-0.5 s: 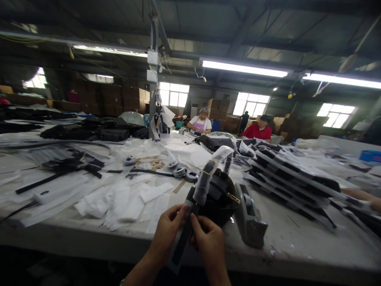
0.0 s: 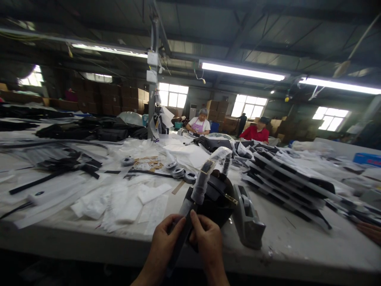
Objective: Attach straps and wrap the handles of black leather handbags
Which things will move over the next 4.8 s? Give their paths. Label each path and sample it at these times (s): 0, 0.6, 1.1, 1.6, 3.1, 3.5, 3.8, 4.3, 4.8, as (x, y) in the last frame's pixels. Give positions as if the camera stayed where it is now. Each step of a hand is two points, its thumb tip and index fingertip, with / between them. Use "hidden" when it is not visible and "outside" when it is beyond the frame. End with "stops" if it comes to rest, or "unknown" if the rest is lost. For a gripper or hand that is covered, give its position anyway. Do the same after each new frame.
translucent protective strap sleeve: (179, 240) (186, 221) (187, 226) (183, 234) hidden (189, 220) (189, 221) (187, 225) (188, 221)
left hand: (186, 218)/(186, 222) (184, 224)/(190, 217) (183, 241)/(194, 230) (185, 222)/(188, 233) unknown
right hand: (191, 212)/(187, 225) (192, 211)/(187, 226) (192, 212)/(192, 233) (191, 213)/(192, 234) (268, 208)/(260, 212) (262, 236)/(260, 237) (238, 240)/(234, 242) (193, 213)/(193, 231) (192, 221)/(190, 232)

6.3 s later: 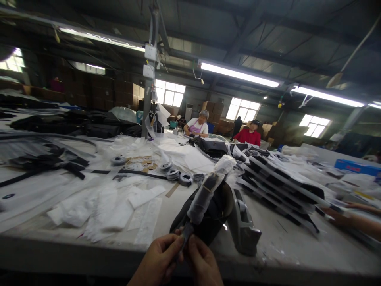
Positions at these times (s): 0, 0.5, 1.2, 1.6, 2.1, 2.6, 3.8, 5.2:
black leather handbag: (207, 211) (207, 212) (203, 210) (187, 182) (194, 207) (205, 201) (209, 202) (206, 201)
translucent protective strap sleeve: (185, 237) (185, 235) (195, 237) hidden hidden hidden hidden hidden
translucent protective strap sleeve: hidden hidden hidden hidden hidden hidden (158, 234) (130, 248)
left hand: (184, 234)/(181, 255) (183, 232)/(180, 250) (175, 219)/(180, 225) (162, 208)/(154, 185) (170, 227)/(171, 227) (156, 210)/(155, 216) (166, 224)/(164, 228) (139, 242)/(133, 239)
right hand: (191, 234)/(179, 232) (196, 231)/(179, 230) (215, 120)/(213, 131) (204, 114)/(215, 124) (219, 175)/(219, 171) (176, 217)/(175, 227) (174, 221)/(170, 227) (170, 217)/(169, 217)

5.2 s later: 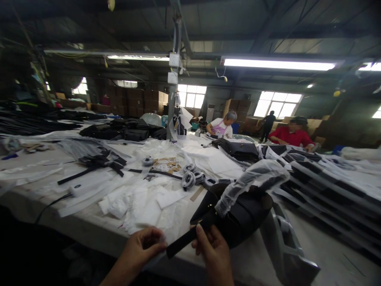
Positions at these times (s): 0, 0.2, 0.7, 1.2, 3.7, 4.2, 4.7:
translucent protective strap sleeve: (160, 248) (155, 258) (152, 265) (189, 237) hidden hidden (201, 223)
left hand: (167, 243)/(162, 239) (165, 249)/(160, 247) (166, 248)/(164, 248) (200, 222)/(200, 230) unknown
right hand: (197, 225)/(195, 224) (199, 221)/(198, 219) (194, 223)/(193, 221) (211, 228)/(203, 236) unknown

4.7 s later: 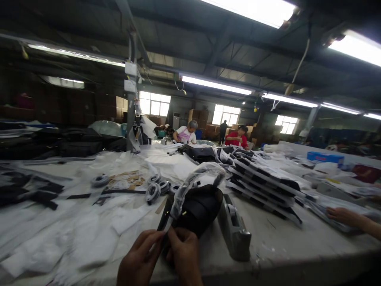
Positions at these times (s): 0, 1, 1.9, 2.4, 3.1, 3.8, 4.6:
black leather handbag: (196, 211) (195, 212) hidden hidden (191, 218) (191, 212) (191, 213)
translucent protective strap sleeve: (163, 234) (160, 246) hidden hidden (162, 239) (162, 243) (164, 245)
right hand: (167, 223)/(167, 244) (167, 224)/(165, 249) (247, 219)/(240, 227) (255, 225)/(248, 226) (188, 248)/(185, 261) (169, 239)/(167, 253) (166, 241)/(163, 244)

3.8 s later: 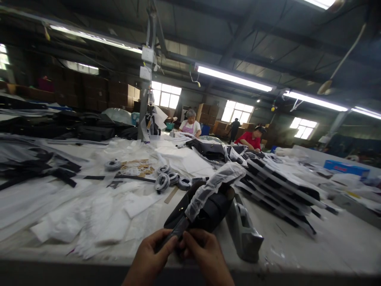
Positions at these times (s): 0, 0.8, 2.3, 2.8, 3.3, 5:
black leather handbag: (204, 208) (205, 209) (209, 213) (219, 214) (200, 206) hidden
left hand: (178, 236)/(178, 240) (178, 234)/(176, 252) (200, 225)/(195, 196) (192, 215)/(195, 205) (180, 206)/(182, 190) (167, 176)/(164, 172)
right hand: (183, 231)/(179, 244) (179, 233)/(175, 235) unknown

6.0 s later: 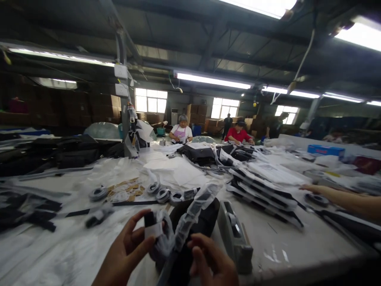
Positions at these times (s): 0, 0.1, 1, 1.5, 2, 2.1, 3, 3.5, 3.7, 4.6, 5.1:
black leather handbag: (192, 234) (187, 235) (196, 240) (196, 219) (179, 215) (178, 222) (188, 235) (196, 233) (200, 231) (177, 226) (178, 219)
translucent protective strap sleeve: (166, 270) (168, 269) (179, 273) (160, 255) (141, 236) hidden hidden hidden hidden hidden hidden
coiled strap in white wrapping: (160, 232) (159, 217) (184, 199) (158, 196) (112, 203) (114, 209) (177, 198) (187, 189) (191, 189) (178, 193) (173, 194)
left hand: (155, 231)/(149, 208) (157, 215)/(151, 197) (187, 199)/(183, 187) (157, 189)/(155, 179) (109, 195)/(111, 182) (113, 200)/(116, 186) (183, 197)/(182, 187) (189, 185)/(192, 180) (194, 187)/(197, 183) (177, 188)/(163, 173) (168, 191)/(156, 178)
right hand: (200, 238)/(196, 231) (206, 228)/(203, 220) (203, 175)/(197, 180) (198, 139)/(194, 151) (176, 125)/(192, 135) (174, 139)/(191, 146) (200, 194)/(198, 194) (191, 190)/(191, 190) (192, 190)/(194, 191) (181, 231)/(178, 224) (206, 189)/(208, 186)

